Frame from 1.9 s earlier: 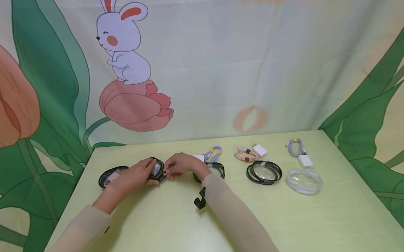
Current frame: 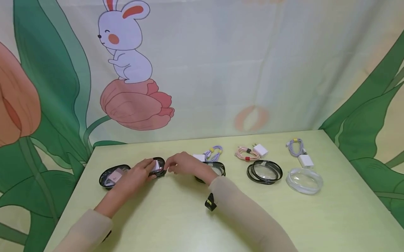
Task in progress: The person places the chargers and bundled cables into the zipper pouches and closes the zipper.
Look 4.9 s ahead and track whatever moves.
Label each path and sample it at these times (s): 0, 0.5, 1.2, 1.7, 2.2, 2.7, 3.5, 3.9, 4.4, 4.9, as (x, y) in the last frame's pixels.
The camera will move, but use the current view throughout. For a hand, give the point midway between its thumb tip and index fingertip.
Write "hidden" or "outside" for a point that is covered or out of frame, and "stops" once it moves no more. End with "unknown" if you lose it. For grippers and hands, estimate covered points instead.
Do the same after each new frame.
black-rimmed clear zipper pouch: (213, 170) (213, 170) (213, 170) (209, 173) (207, 177) (206, 177) (205, 180) (206, 181) (208, 177) (208, 176)
left hand: (156, 164) (175, 162) (197, 168) (197, 170) (202, 177) (202, 175) (208, 171) (208, 174) (207, 168) (207, 168)
right hand: (167, 165) (193, 155) (212, 151) (214, 152) (214, 151) (214, 151) (212, 150) (211, 149) (210, 149) (211, 152)

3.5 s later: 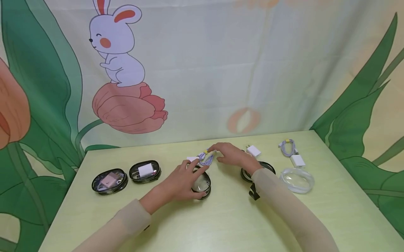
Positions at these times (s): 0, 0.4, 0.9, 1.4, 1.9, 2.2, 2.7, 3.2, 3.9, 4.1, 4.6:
bundled lavender cable with yellow tie: (206, 157) (206, 157) (206, 157) (207, 158) (209, 155) (209, 153) (208, 151) (209, 151) (209, 162) (208, 167) (208, 175)
right hand: (207, 152) (205, 151) (204, 151) (206, 154) (204, 153) (204, 151) (204, 149) (205, 150) (205, 157) (204, 161) (201, 167)

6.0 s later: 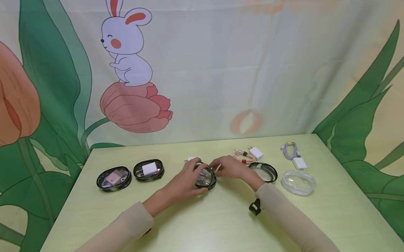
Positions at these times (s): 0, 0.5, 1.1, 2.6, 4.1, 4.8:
white USB charger: (192, 159) (192, 159) (192, 159) (202, 154) (203, 156) (206, 166)
right hand: (207, 167) (207, 162) (196, 153) (197, 152) (198, 154) (200, 164)

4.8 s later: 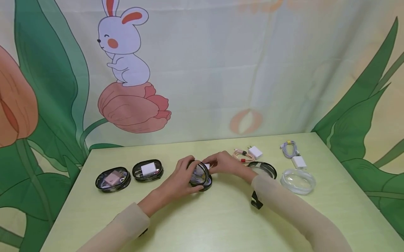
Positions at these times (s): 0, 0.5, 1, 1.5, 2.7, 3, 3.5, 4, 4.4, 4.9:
white USB charger: (205, 167) (200, 173) (199, 174) (203, 175) (202, 171) (202, 170) (202, 170) (196, 172) stops
left hand: (197, 169) (197, 169) (199, 169) (202, 172) (204, 176) (191, 175) (192, 174) (186, 169) (189, 171) (189, 171)
right hand: (200, 163) (201, 170) (201, 166) (205, 158) (205, 158) (207, 156) (202, 160) (202, 166) stops

